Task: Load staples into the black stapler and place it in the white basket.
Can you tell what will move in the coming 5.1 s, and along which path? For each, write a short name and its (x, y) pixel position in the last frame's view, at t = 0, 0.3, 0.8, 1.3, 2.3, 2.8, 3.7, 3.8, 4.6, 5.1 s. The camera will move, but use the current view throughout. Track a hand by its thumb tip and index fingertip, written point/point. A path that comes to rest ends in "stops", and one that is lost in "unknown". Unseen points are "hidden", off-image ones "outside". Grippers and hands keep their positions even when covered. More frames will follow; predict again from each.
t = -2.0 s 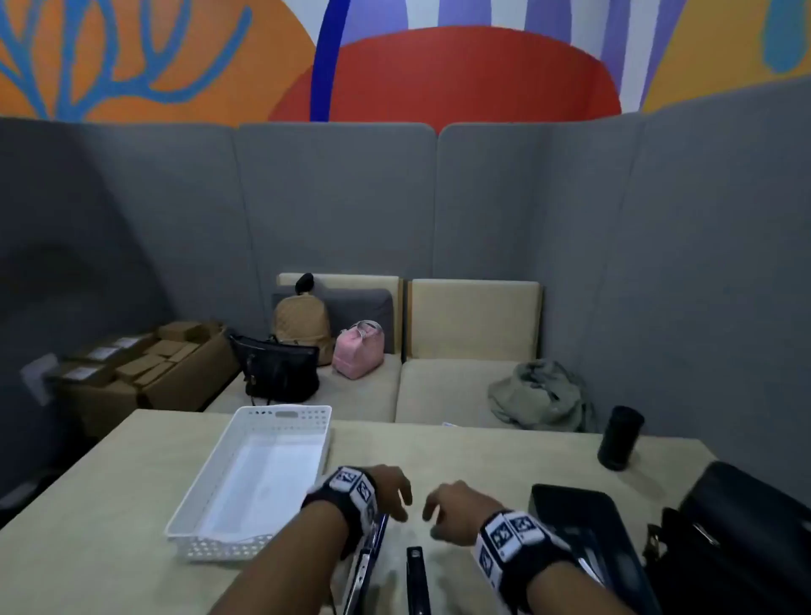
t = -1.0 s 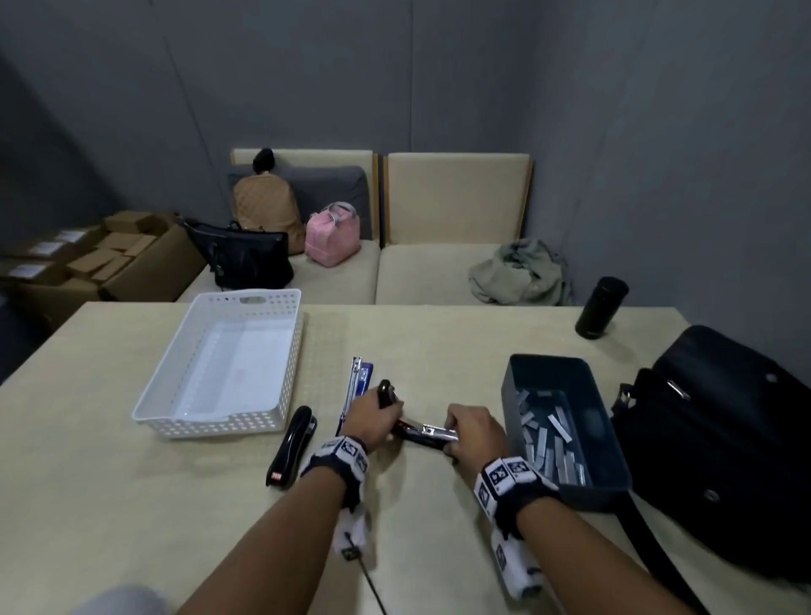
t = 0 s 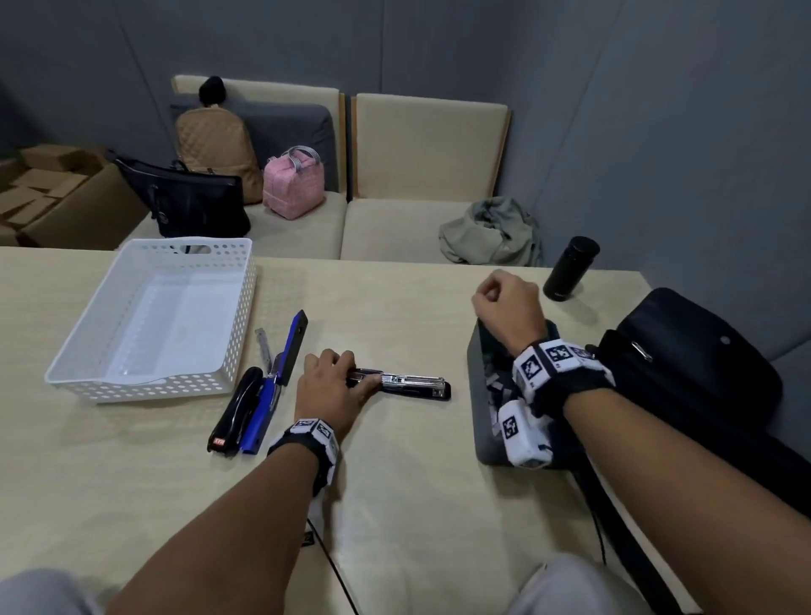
black stapler: (400, 384) (401, 383) (402, 384) (402, 387) (384, 395) (386, 394) (382, 396) (382, 396) (374, 344) (208, 283)
left hand: (380, 375)/(351, 377) (380, 374)/(352, 377) (381, 375)/(351, 378) (382, 376)/(353, 379) (368, 383)/(337, 387) (368, 384)/(336, 386) (368, 403)/(338, 383) (351, 402)/(337, 377) (363, 356)/(356, 338) (216, 296)/(202, 298)
right hand: (483, 297)/(479, 301) (507, 389)/(489, 377) (506, 388)/(501, 383) (520, 379)/(520, 380) (427, 400)/(423, 397) (426, 394)/(420, 396) (427, 404)/(422, 405) (428, 399)/(421, 391) (422, 399)/(423, 345) (362, 437)/(350, 375)

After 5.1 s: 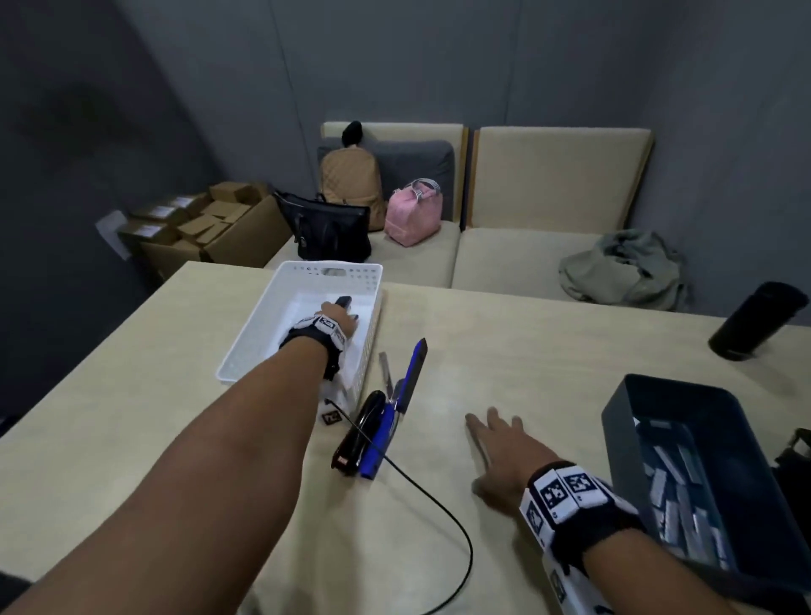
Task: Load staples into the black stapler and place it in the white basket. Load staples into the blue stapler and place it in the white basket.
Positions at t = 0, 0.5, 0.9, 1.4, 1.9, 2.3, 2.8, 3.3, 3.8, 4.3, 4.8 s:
black stapler: (343, 304) (365, 302) (360, 320) stops
blue stapler: (394, 408) (394, 408) (394, 408) (446, 374) (522, 518) (522, 513) (542, 524) (579, 531) (577, 533) (502, 447) (493, 434)
left hand: (349, 316)/(336, 317) (358, 332)/(359, 330) (348, 342)/(337, 316) (429, 396)/(428, 379) (493, 433)/(470, 405) (461, 410)/(437, 406) (485, 475)/(488, 451) (488, 467)/(488, 455) (482, 463)/(484, 458) (508, 443)/(486, 446) (507, 444)/(491, 440)
right hand: (481, 486)/(469, 414) (494, 499)/(463, 417) (496, 493)/(476, 418) (517, 466)/(508, 425) (533, 484)/(526, 485) (534, 480)/(535, 484) (560, 493)/(547, 484) (540, 494)/(518, 449) (540, 486)/(528, 459) (546, 478)/(532, 458) (538, 499)/(529, 487)

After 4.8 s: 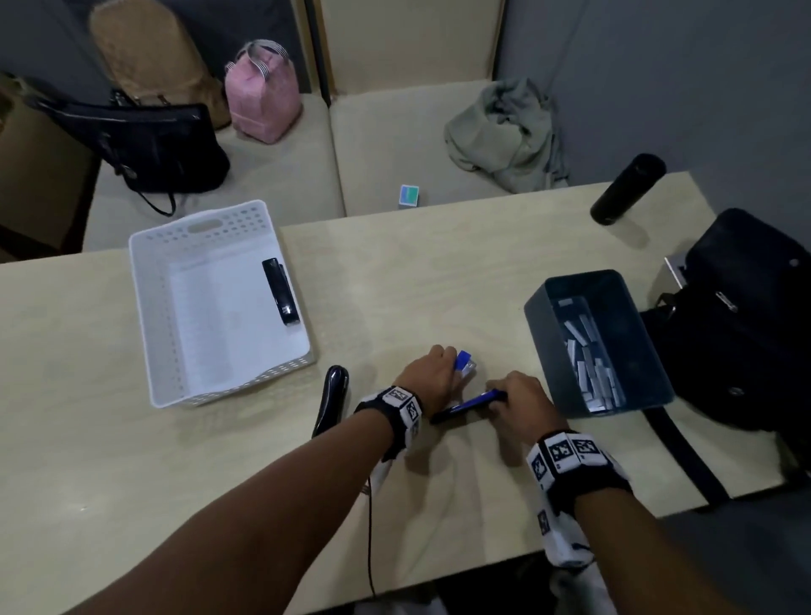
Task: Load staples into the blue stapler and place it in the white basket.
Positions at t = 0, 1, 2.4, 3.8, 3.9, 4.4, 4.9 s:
blue stapler: (465, 389) (481, 402) (507, 399) (493, 411) stops
left hand: (463, 369)/(447, 366) (471, 387)/(457, 386) (510, 396)/(483, 386) (480, 411)/(459, 403) (470, 416)/(454, 412) (467, 417)/(477, 408) (466, 417)/(468, 414)
right hand: (496, 403)/(485, 393) (511, 414)/(494, 379) (520, 412)/(505, 385) (520, 414)/(508, 394) (519, 412)/(508, 394) (575, 306)/(566, 305) (603, 358)/(599, 357)

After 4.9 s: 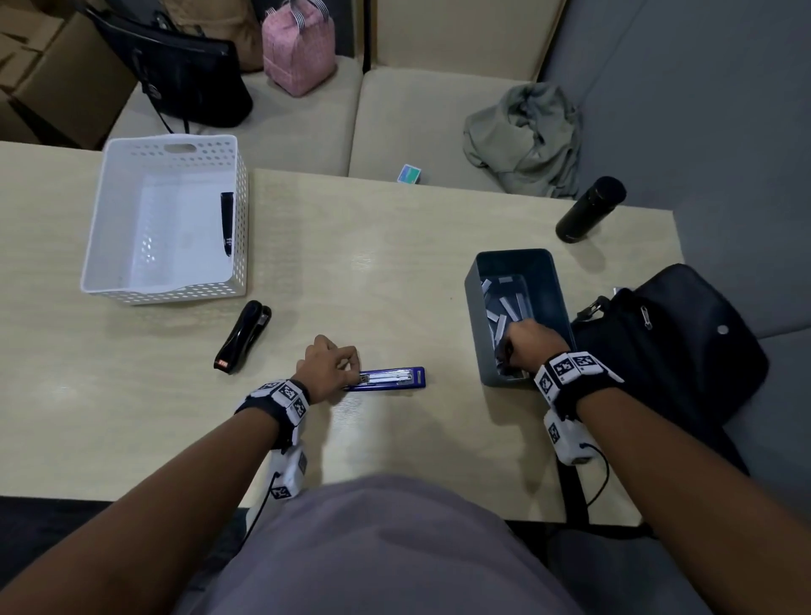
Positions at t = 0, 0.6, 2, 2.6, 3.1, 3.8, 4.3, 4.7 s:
blue stapler: (385, 379) (385, 379) (382, 381) (370, 381) stops
strip of staples: hidden hidden (403, 337) (372, 377) (378, 374) (379, 376) (380, 376) hidden
right hand: (507, 362)/(506, 360) (517, 361)/(523, 363) (409, 342)/(404, 334) (378, 368)/(382, 368) (381, 377)/(378, 373) (382, 385)/(376, 380) (381, 383)/(377, 378) (391, 386)/(385, 365)

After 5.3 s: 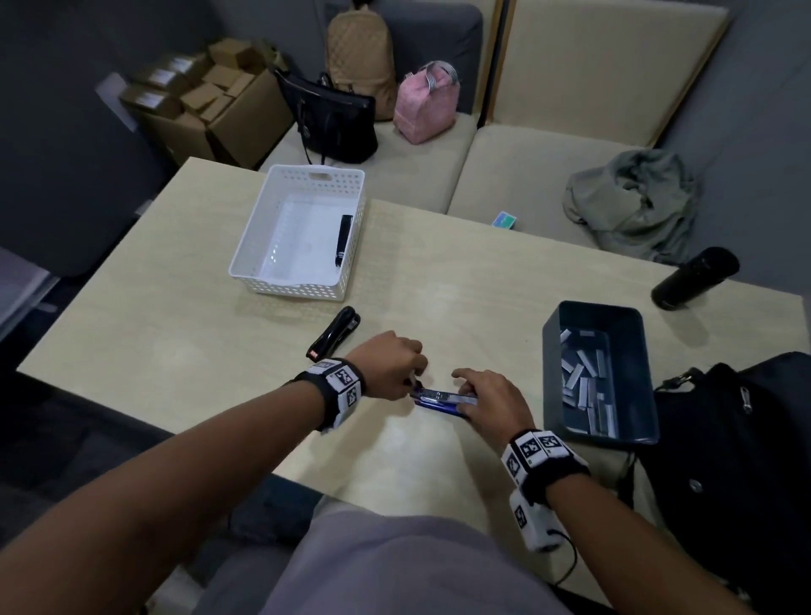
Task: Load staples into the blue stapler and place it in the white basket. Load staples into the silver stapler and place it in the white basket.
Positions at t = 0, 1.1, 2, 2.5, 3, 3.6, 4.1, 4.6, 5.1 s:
blue stapler: (442, 401) (323, 242) (330, 248) stops
black and silver stapler with orange tip: (333, 334) (333, 334) (333, 334) (333, 334) (433, 367) stops
left hand: (407, 386)/(411, 375) (334, 231)/(333, 229) (334, 229)/(329, 230) (361, 281)/(354, 282) (416, 375)/(422, 351) (412, 359)/(414, 345) (471, 380)/(455, 370) stops
right hand: (461, 404)/(452, 374) (298, 269)/(303, 254) (338, 258)/(337, 242) (403, 333)/(403, 321) (431, 383)/(431, 368) (480, 388)/(479, 369) (476, 386)/(478, 381) stops

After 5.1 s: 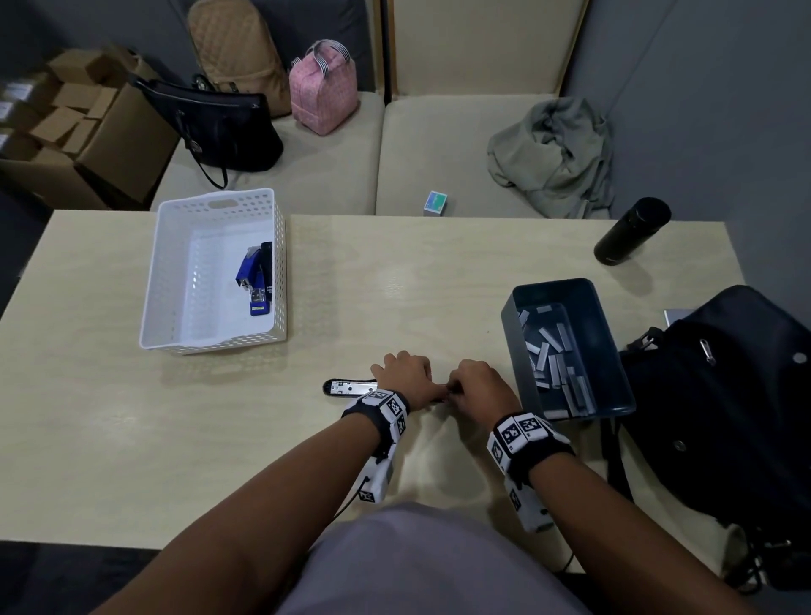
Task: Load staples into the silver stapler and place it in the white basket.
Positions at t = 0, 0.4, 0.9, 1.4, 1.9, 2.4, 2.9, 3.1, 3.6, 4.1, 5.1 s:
black and silver stapler with orange tip: (405, 389) (400, 393) (395, 389) (396, 390) (394, 390) (396, 390) (395, 388) (394, 388) (396, 389) (411, 391) (353, 370)
strip of staples: hidden hidden hidden hidden (549, 304) (437, 364) (421, 389) (422, 391) (423, 390) hidden hidden
left hand: (446, 391)/(428, 386) (409, 391)/(398, 389) (412, 389)/(399, 389) (413, 390)/(399, 388) (412, 390)/(398, 388) (411, 390)/(398, 387) (412, 387)/(397, 386) (412, 387)/(397, 386) (414, 386)/(396, 386) (375, 416)/(379, 381) (331, 359)/(345, 320)
right hand: (451, 393)/(450, 391) (446, 397)/(447, 394) (515, 307)/(508, 304) (547, 353)/(551, 354) (544, 315)/(550, 310) (446, 365)/(437, 363) (431, 396)/(429, 392) (435, 401)/(433, 398) (433, 400)/(430, 398) (445, 397)/(445, 385) (338, 371)/(341, 365)

